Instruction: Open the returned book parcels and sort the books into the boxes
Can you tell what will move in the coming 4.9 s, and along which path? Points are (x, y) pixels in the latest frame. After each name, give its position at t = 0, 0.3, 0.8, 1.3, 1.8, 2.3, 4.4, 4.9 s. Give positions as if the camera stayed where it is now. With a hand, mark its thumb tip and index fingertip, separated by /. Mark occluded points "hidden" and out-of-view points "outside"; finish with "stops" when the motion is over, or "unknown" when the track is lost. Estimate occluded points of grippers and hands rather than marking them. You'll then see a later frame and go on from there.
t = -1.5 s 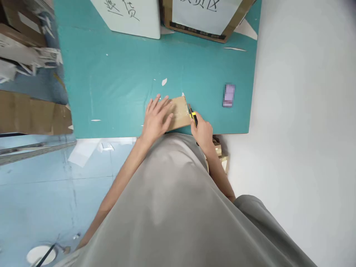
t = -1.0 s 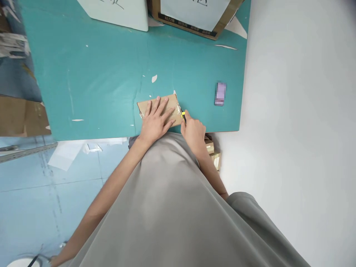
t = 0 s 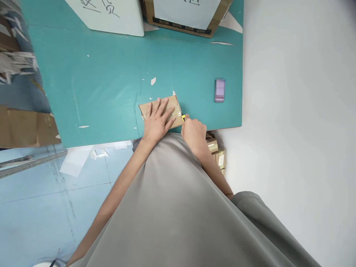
small brown cardboard parcel box: (162, 113) (161, 113) (137, 122) (167, 113) (172, 116) (173, 116) (170, 111) (168, 110)
black and yellow utility knife: (184, 119) (187, 128) (176, 119) (196, 116) (185, 107) (164, 118) (192, 101) (174, 114)
left hand: (175, 120)/(176, 107) (173, 120)/(174, 108) (113, 135)/(112, 123) (146, 120)/(145, 116) (157, 122)/(156, 116) (157, 122)/(156, 115) (154, 118)/(152, 110) (152, 110)/(150, 107)
right hand: (187, 124)/(187, 120) (189, 131)/(189, 128) (170, 112)/(169, 114) (191, 108)/(190, 110) (184, 111)/(186, 108) (165, 121)/(167, 117) (186, 104)/(191, 109) (174, 121)/(173, 108)

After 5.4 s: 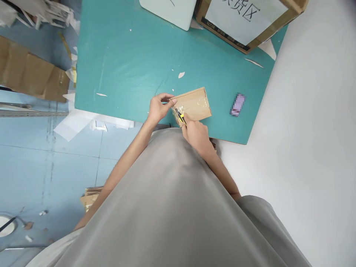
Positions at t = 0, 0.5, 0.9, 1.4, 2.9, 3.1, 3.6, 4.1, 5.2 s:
small brown cardboard parcel box: (191, 107) (191, 106) (191, 108) (190, 107) (188, 109) (189, 109) (189, 108) (189, 109) (181, 104)
black and yellow utility knife: (182, 118) (188, 129) (216, 114) (218, 112) (226, 129) (229, 122) (218, 117) (228, 113) (228, 113)
left hand: (176, 101)/(174, 99) (176, 100)/(174, 97) (177, 116)/(173, 96) (174, 112)/(173, 91) (194, 122)/(196, 106) (193, 121)/(195, 106) (170, 120)/(169, 104) (172, 123)/(167, 114) (177, 124)/(165, 113)
right hand: (184, 124)/(184, 113) (192, 130)/(190, 119) (215, 115)/(217, 108) (211, 118)/(214, 111) (208, 130)/(211, 121) (209, 124)/(215, 115) (208, 122)/(217, 117) (194, 124)/(203, 113) (200, 122)/(202, 123)

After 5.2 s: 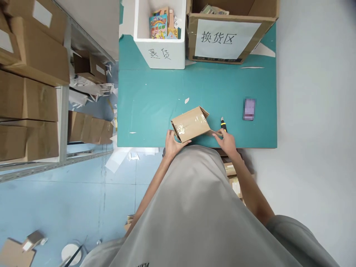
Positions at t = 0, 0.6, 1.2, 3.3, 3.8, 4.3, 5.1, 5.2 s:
small brown cardboard parcel box: (190, 125) (188, 125) (183, 125) hidden hidden (184, 123) (162, 123) (162, 123)
white foam wrapping sheet: hidden hidden hidden hidden hidden (212, 108) (208, 115) (209, 119)
left hand: (190, 142)/(178, 135) (177, 133)/(174, 128) (167, 132)/(167, 127) unknown
right hand: (211, 136)/(214, 135) (209, 138)/(209, 140) (206, 125)/(197, 127) unknown

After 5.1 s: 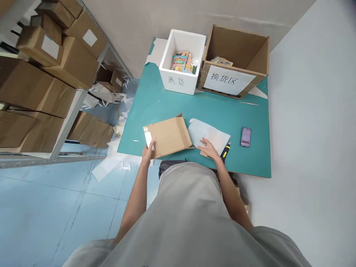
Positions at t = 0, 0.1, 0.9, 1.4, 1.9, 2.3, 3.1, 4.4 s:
small brown cardboard parcel box: (168, 136) (168, 137) (165, 135) (155, 136) (177, 186) outside outside hidden
left hand: (155, 142)/(154, 143) (157, 145)/(155, 143) (156, 146)/(152, 147) (140, 136)/(138, 138) (166, 170)/(166, 164) (162, 253)/(168, 247) outside (179, 142)/(182, 139)
right hand: (197, 147)/(202, 139) (191, 149)/(194, 140) (181, 142)/(187, 139) (163, 150)/(165, 153) (168, 209)/(173, 206) outside unknown

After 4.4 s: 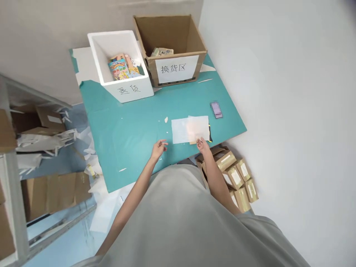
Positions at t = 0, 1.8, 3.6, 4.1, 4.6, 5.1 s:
white foam wrapping sheet: (190, 129) (36, 169) hidden hidden hidden hidden
tan book with colorful semicircles on its cover: (195, 133) (195, 133) (165, 127) (166, 123) (166, 133) (159, 133)
left hand: (165, 145)/(167, 141) (63, 152)/(47, 156) (159, 138)/(158, 136) (168, 139)/(165, 134) (153, 138)/(157, 137) (152, 139)/(151, 136)
right hand: (200, 136)/(200, 139) (178, 147)/(180, 147) unknown

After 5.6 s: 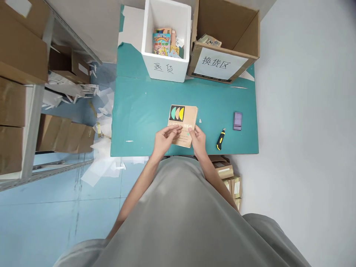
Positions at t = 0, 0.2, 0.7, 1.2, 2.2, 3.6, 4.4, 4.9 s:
tan book with colorful semicircles on its cover: (182, 125) (182, 128) (184, 128) (181, 123) (175, 127) (183, 127) (180, 132) (182, 127)
left hand: (179, 131)/(180, 127) (172, 129)/(172, 129) (167, 130)/(168, 127) (180, 134)/(177, 130) (173, 131)/(171, 129) (184, 140)/(183, 135) (172, 134)/(170, 131) (186, 141)/(181, 128)
right hand: (189, 128)/(187, 125) (191, 129)/(188, 125) (195, 130)/(190, 125) (179, 131)/(181, 123) (184, 129)/(185, 122) (180, 133)/(180, 129) (190, 131)/(191, 124) (185, 131)/(183, 130)

